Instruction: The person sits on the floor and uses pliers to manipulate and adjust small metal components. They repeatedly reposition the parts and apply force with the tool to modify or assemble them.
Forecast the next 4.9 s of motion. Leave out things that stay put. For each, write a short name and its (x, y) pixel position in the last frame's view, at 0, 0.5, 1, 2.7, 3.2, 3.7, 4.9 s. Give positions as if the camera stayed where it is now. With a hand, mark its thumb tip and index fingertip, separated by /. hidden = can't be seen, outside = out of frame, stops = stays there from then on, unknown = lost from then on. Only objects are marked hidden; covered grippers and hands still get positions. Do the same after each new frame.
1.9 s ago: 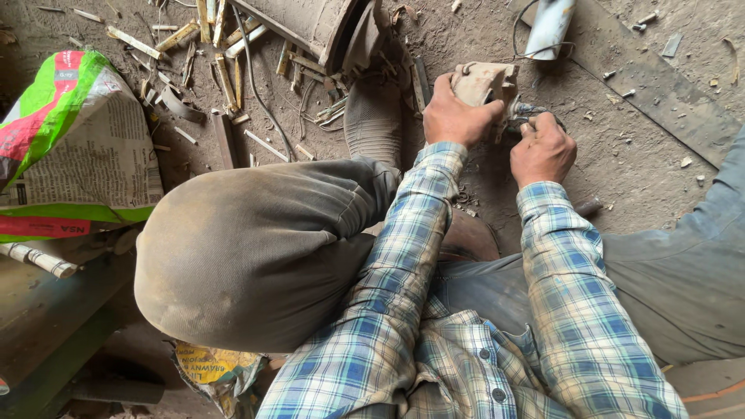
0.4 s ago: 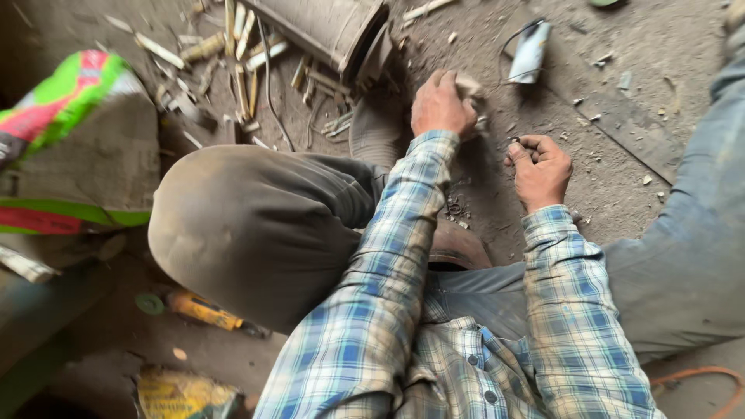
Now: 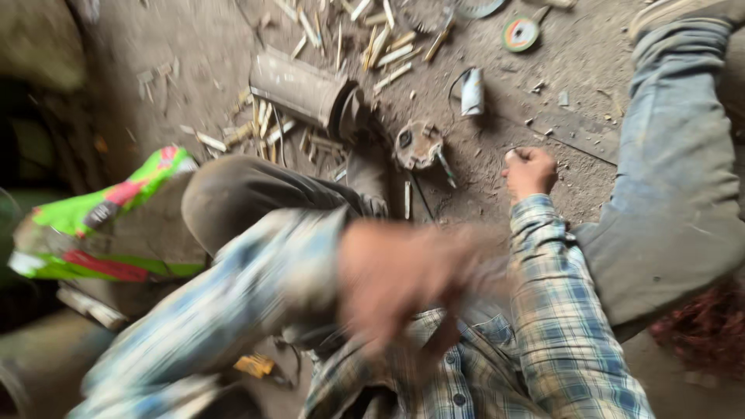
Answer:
small thin metal blade: (476, 152) (492, 159) (508, 166) hidden (336, 135) (368, 140) (450, 157)
left hand: (451, 335)/(489, 319) (357, 396)/(367, 370) (320, 359)/(309, 356) unknown
right hand: (510, 151)/(514, 153) (500, 179)/(502, 177) (498, 167)/(501, 167) (492, 176)/(490, 169) (445, 201)/(430, 205) (336, 397)/(324, 379) (460, 137)/(457, 137)

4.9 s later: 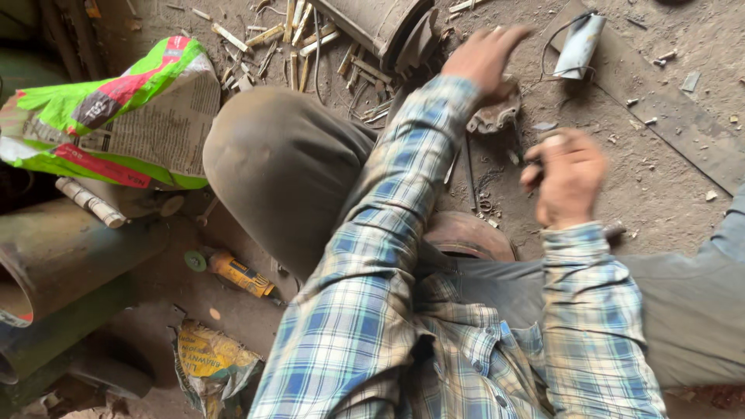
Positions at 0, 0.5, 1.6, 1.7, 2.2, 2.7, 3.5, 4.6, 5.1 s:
round metal motor end cap with wires: (494, 109) (516, 92) (558, 90) (556, 86) (547, 79) (550, 83) (554, 91) (551, 95) (548, 93)
small thin metal blade: (531, 162) (517, 131) hidden hidden hidden hidden hidden hidden hidden
left hand: (519, 88)/(535, 32) (489, 133)/(508, 59) (536, 120)/(573, 35) (534, 119)/(569, 33) (527, 116)/(558, 28) (536, 118)/(566, 33) (549, 118)/(579, 42) (531, 117)/(573, 41) (537, 117)/(578, 37)
right hand: (553, 141)/(549, 140) (521, 140)/(520, 139) (566, 114)/(568, 111) (563, 114)/(562, 112) (558, 113)/(558, 107) (558, 115)/(562, 109) (560, 116)/(557, 112) (562, 113)/(557, 111) (569, 88)/(557, 117)

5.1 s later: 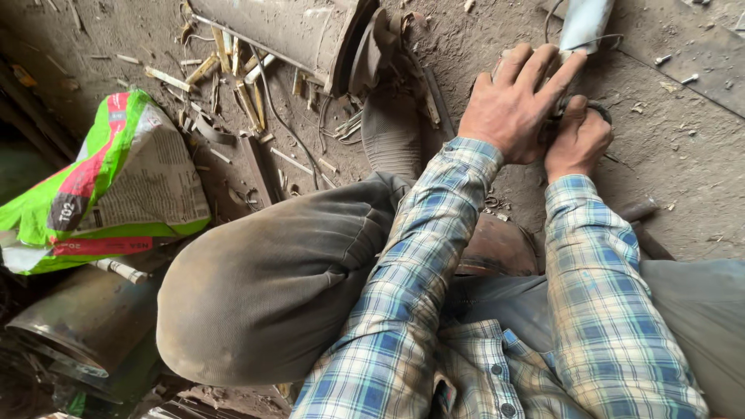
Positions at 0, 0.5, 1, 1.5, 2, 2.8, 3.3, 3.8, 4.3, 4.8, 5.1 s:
round metal motor end cap with wires: (549, 112) (550, 111) (555, 103) (532, 109) (532, 129) (520, 129) (523, 123) (522, 123) (524, 124) (532, 123) (532, 126)
small thin metal blade: hidden hidden hidden hidden hidden hidden (567, 128) (565, 133) (559, 127) (550, 158) (551, 163)
left hand: (540, 136)/(580, 47) (537, 133)/(578, 50) (540, 128)/(575, 52) (513, 152)/(550, 65) (507, 160)/(542, 73) (501, 168)/(512, 80) (504, 168)/(514, 77) (504, 169)/(518, 78) (506, 167)/(520, 78) (510, 164)/(528, 83) (511, 166)/(535, 84)
right hand: (577, 94)/(567, 114) (571, 97)/(563, 116) (569, 102)/(561, 120) (547, 125)/(554, 126) (559, 156)/(558, 145) (559, 146)/(558, 139) (586, 129)/(589, 126) (570, 131)/(576, 137) (564, 133)/(568, 131) (557, 144)/(559, 141) (559, 136)/(554, 145)

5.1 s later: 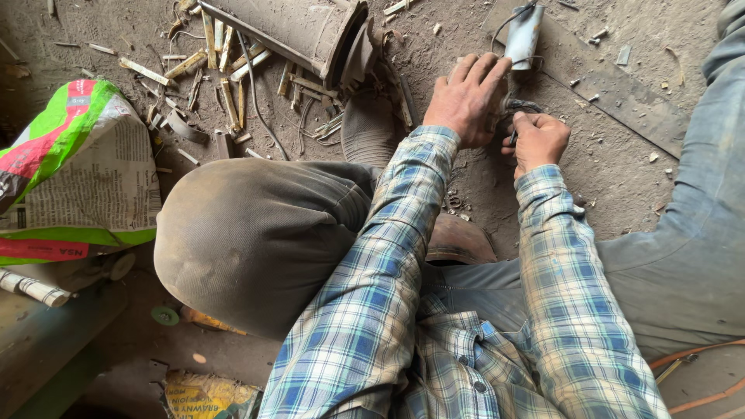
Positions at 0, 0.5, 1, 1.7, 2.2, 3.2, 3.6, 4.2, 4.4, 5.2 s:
left hand: (484, 135)/(504, 56) (486, 135)/(508, 56) (490, 137)/(512, 57) (489, 132)/(514, 55) (489, 131)/(518, 56) (490, 128)/(519, 51) (486, 129)/(518, 55) stops
right hand: (519, 113)/(515, 121) (519, 110)/(518, 119) (511, 118)/(510, 120) (518, 112)/(518, 120) (521, 111)/(520, 116) (522, 133)/(524, 117) (535, 114)/(530, 111) (532, 113)/(532, 104) (531, 116)/(540, 108) (523, 115)/(523, 119)

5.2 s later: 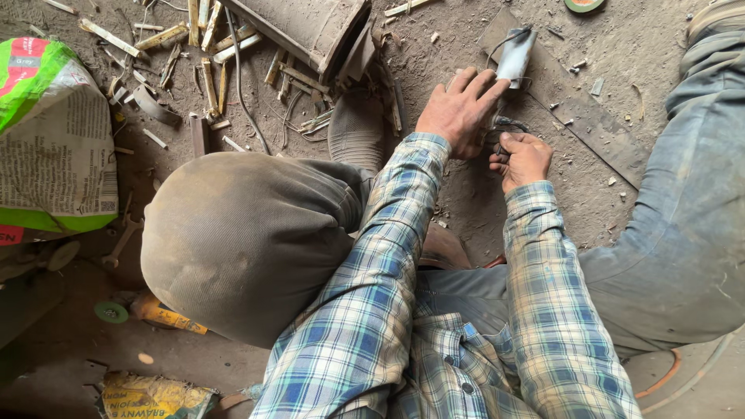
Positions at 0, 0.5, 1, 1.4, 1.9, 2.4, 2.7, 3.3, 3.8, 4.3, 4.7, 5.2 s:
small thin metal blade: (499, 149) (501, 149) (504, 145) (506, 142) (510, 138) (511, 128) (507, 128) (505, 134) stops
right hand: (504, 133)/(504, 137) (506, 133)/(504, 136) (498, 138)/(503, 138) (512, 135)/(511, 130) (509, 138)/(516, 127) (519, 126)/(523, 127) (515, 125)/(518, 129) (516, 129)/(517, 135) (520, 135)/(529, 137) (512, 140)/(517, 138) (517, 139)/(524, 144) (516, 148)/(527, 144)

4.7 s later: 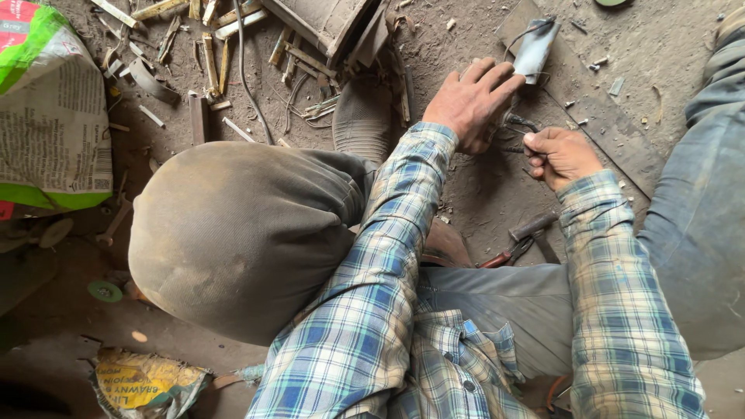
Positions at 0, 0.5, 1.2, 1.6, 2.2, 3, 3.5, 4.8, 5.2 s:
small thin metal blade: (519, 133) (519, 133) (519, 134) (518, 136) (541, 133) (516, 148) (502, 156) hidden hidden
right hand: (527, 137)/(534, 143) (524, 146)/(536, 142) (522, 148)/(535, 140) (529, 149)/(539, 150) (559, 137)/(557, 137) (516, 156)/(517, 148) (511, 134)/(510, 138) (515, 126)/(514, 128) (508, 132)/(507, 132)

